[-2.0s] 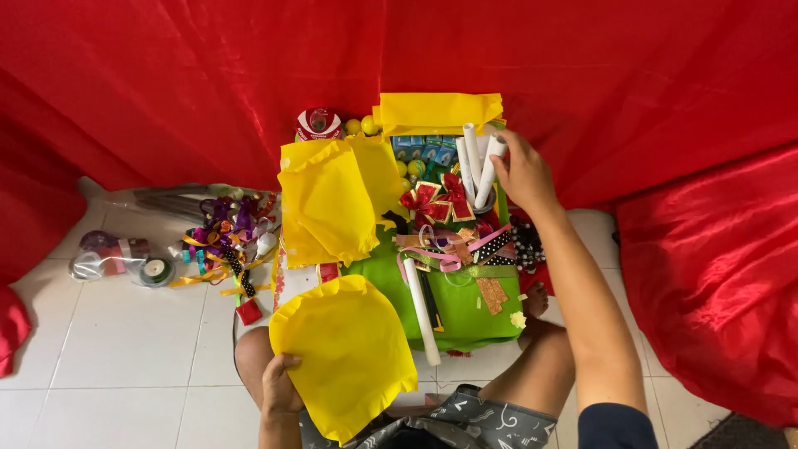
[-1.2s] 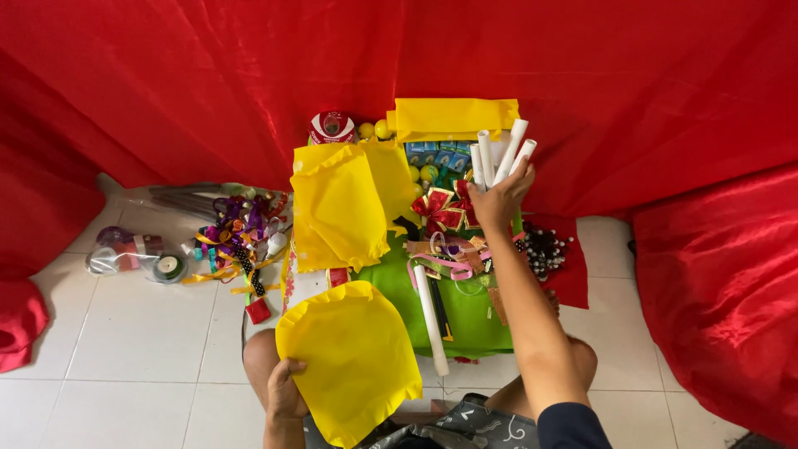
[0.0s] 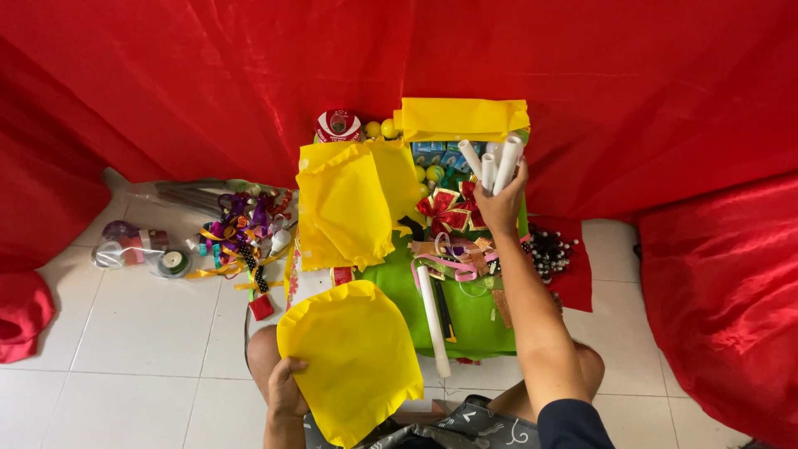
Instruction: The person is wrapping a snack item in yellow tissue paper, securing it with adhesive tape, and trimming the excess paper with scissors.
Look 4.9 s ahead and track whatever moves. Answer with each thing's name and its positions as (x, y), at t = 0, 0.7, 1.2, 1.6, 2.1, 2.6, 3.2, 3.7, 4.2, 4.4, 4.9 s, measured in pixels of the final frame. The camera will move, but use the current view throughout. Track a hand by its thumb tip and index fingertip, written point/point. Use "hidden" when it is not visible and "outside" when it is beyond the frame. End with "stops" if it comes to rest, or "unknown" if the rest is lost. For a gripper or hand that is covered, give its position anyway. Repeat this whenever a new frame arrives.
yellow tissue paper sheet: (350, 358) (338, 344) (351, 341) (362, 337) (392, 357) (378, 368) (417, 326) (412, 335) (417, 329) stops
white paper tube: (434, 322) (434, 322) (434, 322) (432, 306) (476, 299) (446, 291) (450, 309) (412, 320) (401, 296) (401, 290) (400, 284)
left hand: (297, 362)/(307, 350) (286, 352)/(294, 335) (300, 335)/(308, 330) (310, 331)/(321, 327) (359, 334)/(354, 311) (339, 345)/(334, 322) (393, 307)/(377, 274) (393, 329)/(402, 313) (394, 333)/(406, 325) stops
right hand: (481, 183)/(519, 156) (495, 199)/(517, 180) (421, 331)/(437, 300) (449, 322)/(449, 300) (462, 328)/(473, 329) (450, 319)/(462, 311) (453, 323)/(466, 326) (435, 331)/(437, 318) (426, 293)/(419, 279) (428, 284)/(418, 272) (425, 278)/(420, 265)

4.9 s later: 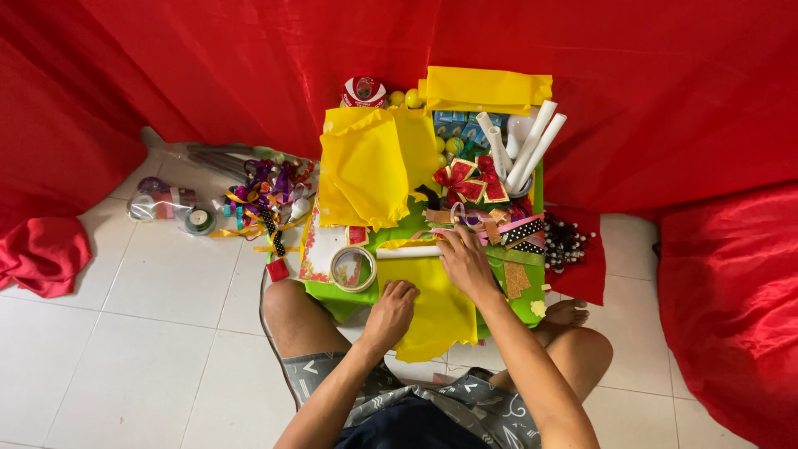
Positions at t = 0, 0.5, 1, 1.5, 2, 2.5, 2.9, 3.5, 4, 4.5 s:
yellow tissue paper sheet: (431, 303) (431, 303) (429, 302) (434, 302) (458, 298) (436, 292) stops
white paper tube: (419, 252) (421, 258) (445, 278) (501, 317) (532, 305) (498, 234) (430, 283) (428, 274) (441, 275) (441, 275)
white tape roll: hidden hidden hidden hidden hidden hidden hidden hidden (381, 267) (429, 273)
left hand: (409, 300)/(417, 296) (410, 303)/(418, 297) (411, 298)/(420, 291) (431, 254)/(431, 247) (410, 243)/(416, 229) (381, 289)/(381, 276) (360, 300)/(356, 280) (363, 293)/(359, 285) (372, 291)/(365, 291) (367, 291)/(359, 288)
right hand: (442, 256)/(439, 242) (448, 266)/(446, 254) (456, 305)/(460, 291) (475, 334)/(485, 336) (507, 325)/(516, 317) (495, 265)/(512, 244) (451, 297)/(449, 287) (450, 280)/(444, 269) (405, 288)/(403, 271) (459, 266)/(446, 269)

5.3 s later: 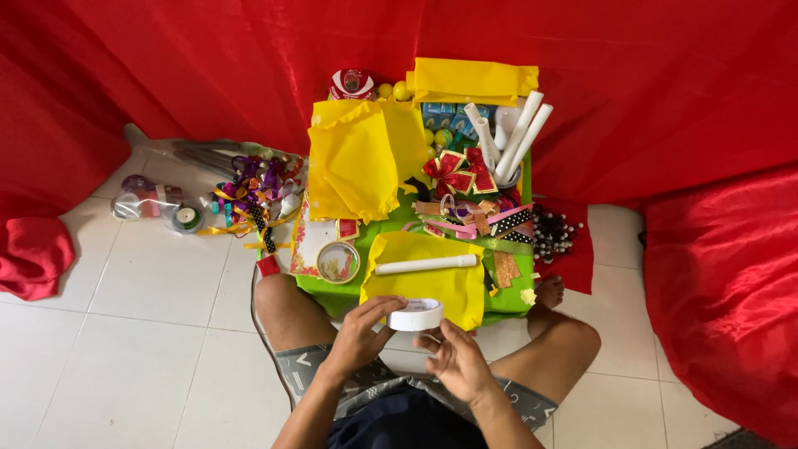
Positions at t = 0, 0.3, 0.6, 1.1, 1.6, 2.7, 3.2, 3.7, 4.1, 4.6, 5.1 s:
white tape roll: (414, 314) (418, 342) (435, 314) (440, 307) (439, 307) (432, 313) (428, 305) (435, 310) (435, 304) stops
left hand: (394, 329)/(403, 305) (397, 338)/(418, 317) (419, 327)/(423, 287) (421, 321)/(428, 309) (416, 326)/(425, 310) (407, 323)/(411, 298) (427, 335)/(430, 314) (410, 308)/(433, 283) (437, 310)/(434, 277) stops
right hand: (446, 325)/(427, 320) (439, 357)/(432, 351) (442, 342)/(435, 333) (437, 340)/(439, 327) (435, 340)/(439, 328) (431, 343)/(435, 331) (420, 343)/(425, 321) (438, 333)/(445, 313) (431, 313)/(440, 307) (477, 297)/(477, 284) (484, 284)/(487, 269)

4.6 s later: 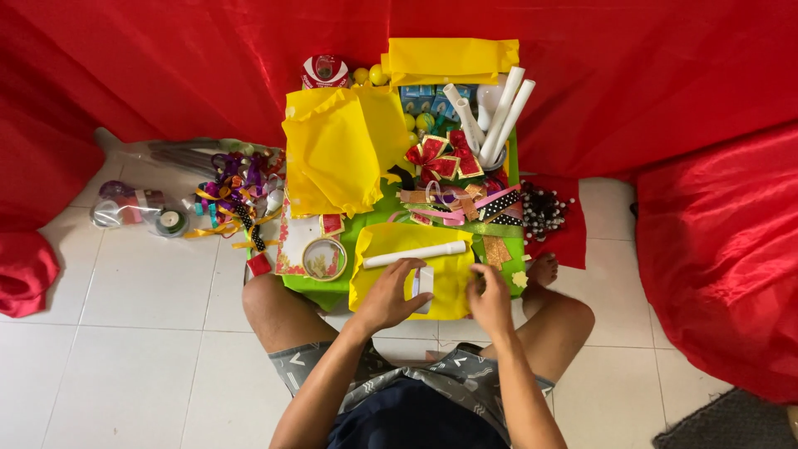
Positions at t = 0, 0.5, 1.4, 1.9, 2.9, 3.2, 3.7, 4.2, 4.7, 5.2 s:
black-handled knife: (478, 262) (482, 262) (496, 274) (467, 298) (449, 292) stops
right hand: (471, 281)/(470, 268) (477, 267)/(480, 252) (501, 299)/(501, 272) (479, 315)/(477, 297) (463, 306)/(457, 293) (463, 304)/(458, 292) (456, 301)/(455, 290) (461, 304)/(459, 291) (455, 297)/(453, 286) (461, 301)/(460, 290)

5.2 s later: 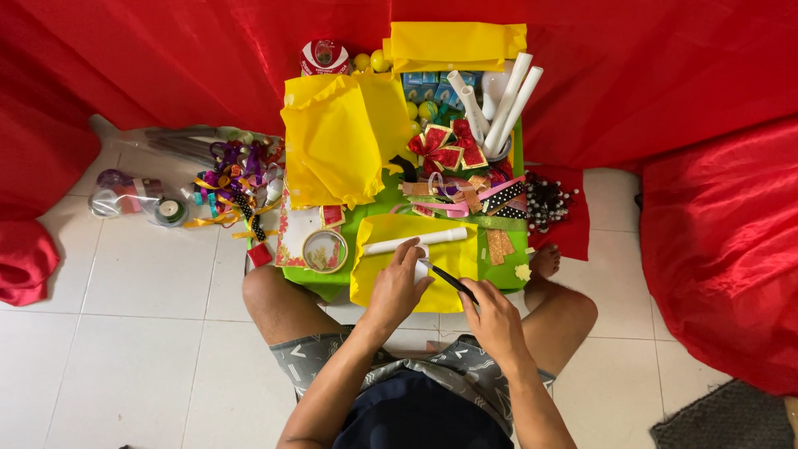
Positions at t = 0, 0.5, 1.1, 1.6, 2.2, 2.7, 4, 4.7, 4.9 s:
white paper tube: (415, 241) (415, 241) (415, 241) (415, 241) (412, 245) (406, 246) (403, 244) (423, 242) (455, 228)
white tape roll: (420, 267) (418, 268) (421, 279) (420, 288) (411, 288) (406, 296) (367, 264) (325, 248) (318, 246)
black-handled knife: (451, 281) (474, 259) (507, 249) (490, 249) stops
left hand: (427, 280)/(422, 258) (425, 280)/(419, 258) (408, 292)/(406, 268) (399, 297)/(397, 269) (390, 289)/(392, 253) (394, 295)/(404, 246) (349, 262)/(348, 243) (312, 241)/(300, 213) (345, 230)/(343, 206)
right hand: (462, 293)/(461, 282) (476, 273)/(475, 261) (510, 270)/(515, 258) (491, 263)/(500, 255) (434, 251)/(426, 242) (425, 255)/(422, 242) (429, 256)/(429, 247) (440, 260)/(439, 240) (464, 252)/(475, 229)

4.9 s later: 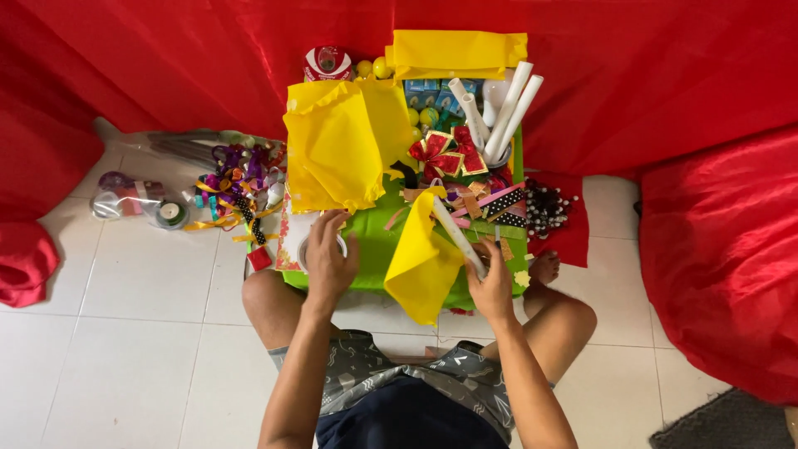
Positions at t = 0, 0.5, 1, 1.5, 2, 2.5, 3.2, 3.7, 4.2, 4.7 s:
yellow tissue paper sheet: (421, 259) (418, 265) (411, 266) (417, 279) (405, 287) (419, 271) (429, 298) (415, 308) (410, 318) (408, 319)
white paper tube: (459, 237) (443, 261) (496, 246) (474, 237) (468, 239) stops
small piece of white tape: hidden (461, 248) (480, 244) (498, 240) (506, 230) (496, 215) (495, 222) (418, 282) (413, 283) (411, 283)
left hand: (348, 236)/(347, 212) (389, 263)/(381, 202) (372, 249)/(368, 214) (376, 277)/(379, 256) (376, 286)/(377, 272) (375, 277)/(342, 237) (405, 290)/(420, 277) (400, 283)/(418, 278) (399, 287)/(420, 286) (399, 290)/(422, 286)
right hand: (467, 259)/(478, 236) (463, 276)/(465, 251) (495, 269)/(516, 249) (486, 277)/(500, 244) (464, 265)/(504, 234) (471, 260)/(497, 224) (483, 245)/(498, 229) (424, 287)/(423, 287) stops

